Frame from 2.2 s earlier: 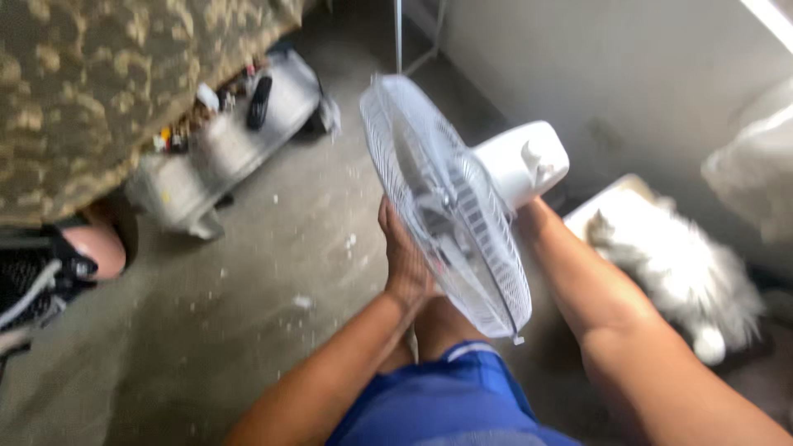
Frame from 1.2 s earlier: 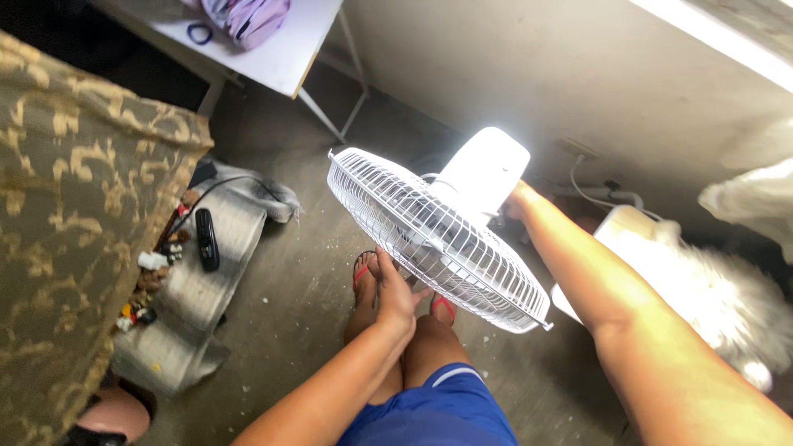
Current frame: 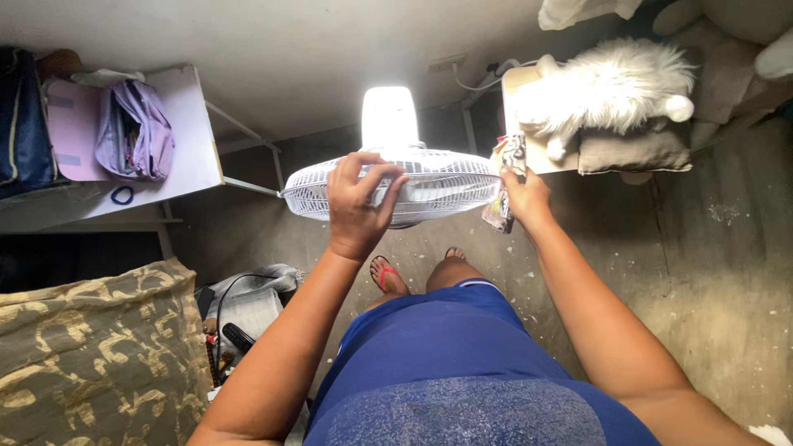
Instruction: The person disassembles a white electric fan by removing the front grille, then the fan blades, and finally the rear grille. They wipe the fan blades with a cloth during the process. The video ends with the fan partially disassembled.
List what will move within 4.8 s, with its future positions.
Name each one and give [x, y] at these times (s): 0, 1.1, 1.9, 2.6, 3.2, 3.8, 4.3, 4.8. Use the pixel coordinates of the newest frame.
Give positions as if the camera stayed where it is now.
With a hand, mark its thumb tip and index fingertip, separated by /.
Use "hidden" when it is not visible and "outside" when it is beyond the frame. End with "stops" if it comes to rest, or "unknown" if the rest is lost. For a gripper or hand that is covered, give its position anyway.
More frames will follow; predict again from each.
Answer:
white electric stand fan: [392, 155] [422, 182] [378, 166] [363, 164] [367, 164] [392, 161] stops
round white front fan grille: [394, 201] [420, 220] [381, 209] [367, 210] [375, 209] [393, 209] [391, 213] [392, 221]
patterned cleaning cloth: [506, 181] [504, 170] [359, 176] [366, 172] [365, 178] [504, 217] [493, 190] [464, 197]
left hand: [405, 180]/[396, 175] [421, 188]/[410, 183] [282, 173]/[281, 172] [281, 180]/[291, 180] [275, 180]/[293, 188] [277, 202]/[301, 194] [288, 202]/[308, 191] [294, 201]/[310, 185]
right hand: [505, 173]/[511, 171] [510, 163]/[511, 157] [385, 197]/[371, 173] [385, 197]/[374, 174] [386, 194]/[378, 181] [508, 196]/[502, 196] [495, 177]/[487, 170] [465, 177]/[455, 179]

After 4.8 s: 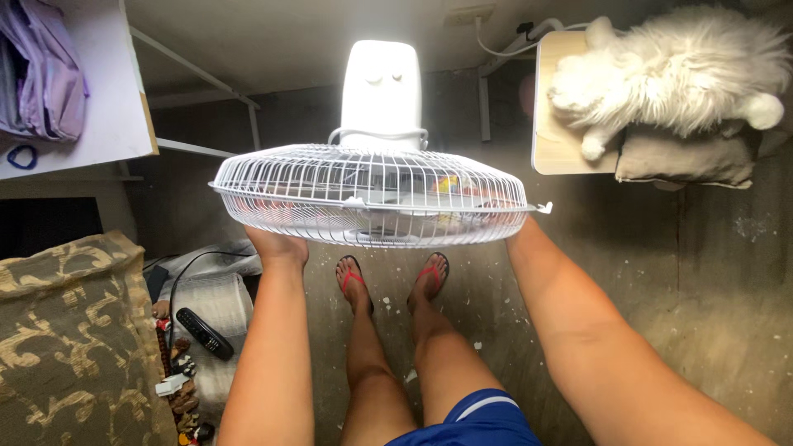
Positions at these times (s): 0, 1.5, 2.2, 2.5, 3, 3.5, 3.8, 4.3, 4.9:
round white front fan grille: [374, 221] [457, 322] [452, 438] outside outside outside [467, 434] outside [412, 414]
patterned cleaning cloth: [468, 193] [413, 312] [372, 382] [449, 340] [493, 382] [466, 384] [384, 439] [375, 417] [450, 394]
left hand: [239, 190]/[264, 169] [341, 311]/[337, 280] [343, 404]/[344, 345] [363, 420]/[363, 361] outside/[331, 379] outside/[331, 383] [341, 431]/[331, 377] [344, 441]/[338, 375] [279, 437]/[270, 376]
right hand: [474, 168]/[460, 168] [423, 347]/[420, 301] [352, 410]/[369, 371] [428, 368]/[455, 326] [492, 408]/[483, 374] [484, 408]/[470, 390] outside/[381, 436] [377, 418]/[358, 424] [452, 418]/[444, 387]

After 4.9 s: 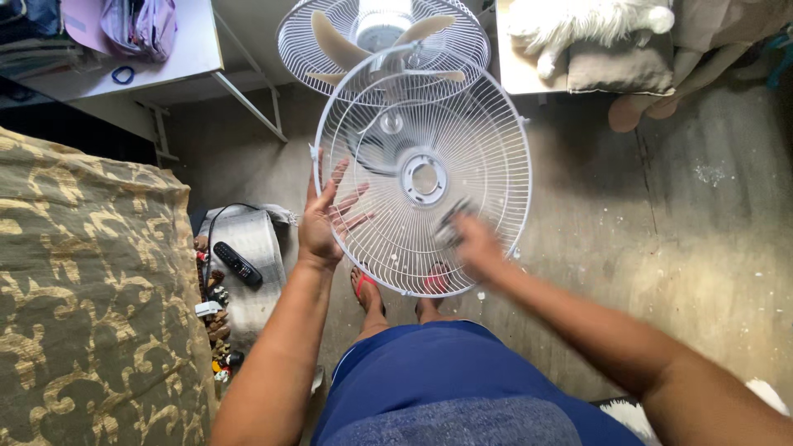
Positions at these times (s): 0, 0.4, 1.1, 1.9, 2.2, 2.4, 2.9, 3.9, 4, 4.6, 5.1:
round white front fan grille: [424, 177] [446, 197] [472, 184] [465, 209] [468, 200] [480, 209] [468, 207] [435, 169] [438, 171] [435, 162] [443, 213]
patterned cleaning cloth: [454, 224] [425, 100] [436, 82] [445, 123] [467, 88] [462, 106] [444, 97] [415, 251] [396, 250] [389, 241] [505, 206]
left hand: [332, 183]/[323, 156] [378, 194]/[363, 161] [426, 218]/[409, 167] [373, 203]/[379, 173] [375, 198]/[381, 168] [383, 209]/[390, 173] [383, 203]/[386, 165] [349, 195]/[344, 153] [349, 193]/[346, 152] [362, 180]/[354, 140] [351, 199]/[351, 209]
right hand: [457, 242]/[448, 221] [441, 86]/[434, 85] [427, 95]/[426, 90] [450, 120]/[443, 105] [445, 99]/[444, 70] [459, 86]/[452, 75] [449, 105]/[448, 76] [423, 287]/[396, 261] [412, 288]/[377, 261] [404, 264]/[398, 234] [511, 173]/[498, 174]

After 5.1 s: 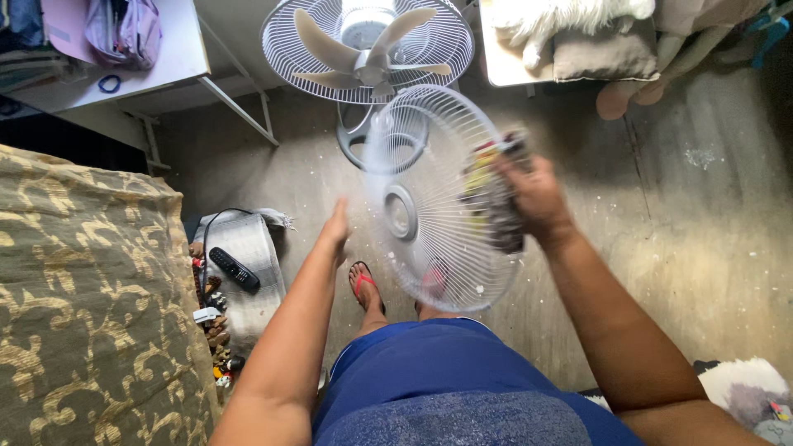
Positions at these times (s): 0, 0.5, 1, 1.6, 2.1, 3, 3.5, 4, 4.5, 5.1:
round white front fan grille: [434, 202] [429, 205] [422, 186] [425, 211] [444, 172] [428, 199] [452, 187] [483, 203] [512, 183] [584, 166]
patterned cleaning cloth: [494, 192] [510, 197] [445, 173] [435, 131] [404, 212] [526, 108] [402, 263] [515, 210] [567, 179] [647, 212]
left hand: [344, 195]/[345, 206] [317, 197]/[333, 212] [350, 171]/[367, 191] [382, 164]/[392, 191] [348, 130]/[366, 159] [385, 152]/[392, 187] [433, 181]/[427, 209] [451, 207]/[450, 233] [490, 220]/[472, 239] [561, 240]/[564, 230]
right hand: [499, 159]/[486, 161] [498, 190]/[493, 184] [436, 173]/[438, 149] [453, 116]/[446, 89] [409, 215]/[399, 193] [518, 111]/[501, 125] [422, 225]/[399, 221] [516, 194]/[493, 184] [574, 177]/[550, 152] [672, 202]/[654, 197]

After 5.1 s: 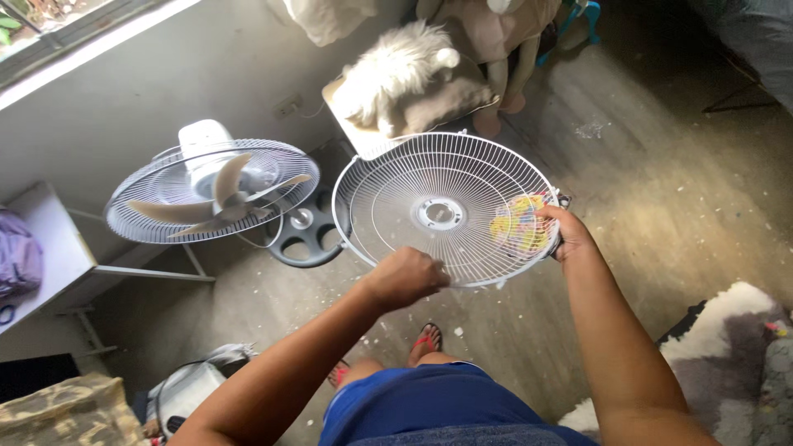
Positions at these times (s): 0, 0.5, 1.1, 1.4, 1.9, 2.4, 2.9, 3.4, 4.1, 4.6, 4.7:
round white front fan grille: [444, 212] [433, 150] [419, 81] [404, 90] [403, 93] [395, 61] [399, 74] [403, 38] [408, 32] stops
patterned cleaning cloth: [525, 221] [518, 159] [501, 69] [481, 65] [500, 63] [475, 45] [478, 55] outside [315, 208] [316, 168] [313, 164]
fan blade retaining cap: [233, 212] [233, 212] hidden hidden hidden hidden hidden hidden hidden [244, 217] [252, 220]
left hand: [438, 295]/[438, 283] [363, 158]/[326, 146] [353, 85]/[342, 78] [357, 99]/[343, 98] [359, 106]/[348, 112] [353, 87]/[343, 86] [356, 88]/[341, 93] [362, 53]/[341, 48] [258, 224]/[263, 227] [246, 222]/[261, 227] [248, 224]/[266, 224]
right hand: [538, 206]/[526, 205] [523, 148]/[514, 144] [498, 57]/[508, 61] [477, 52]/[489, 60] [512, 34]/[496, 51] [477, 39]/[477, 35] [479, 37]/[478, 41] outside [317, 199]/[300, 180] [278, 190]/[279, 191] [276, 189]/[276, 190]

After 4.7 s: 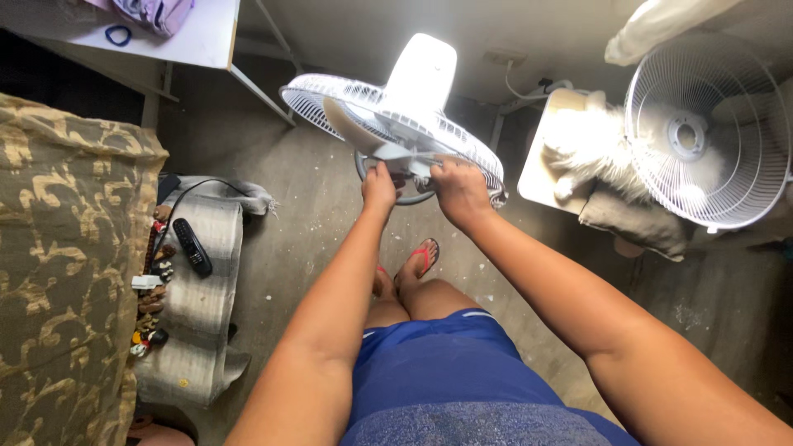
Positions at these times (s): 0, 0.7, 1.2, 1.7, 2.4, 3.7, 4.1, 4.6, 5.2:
left hand: [379, 159]/[390, 169] [372, 165]/[393, 174] [378, 163]/[397, 173] [377, 163]/[389, 169] [372, 166]/[395, 173] [379, 166]/[400, 172] [386, 164]/[379, 160] [382, 168]/[375, 164] [378, 161]/[389, 165]

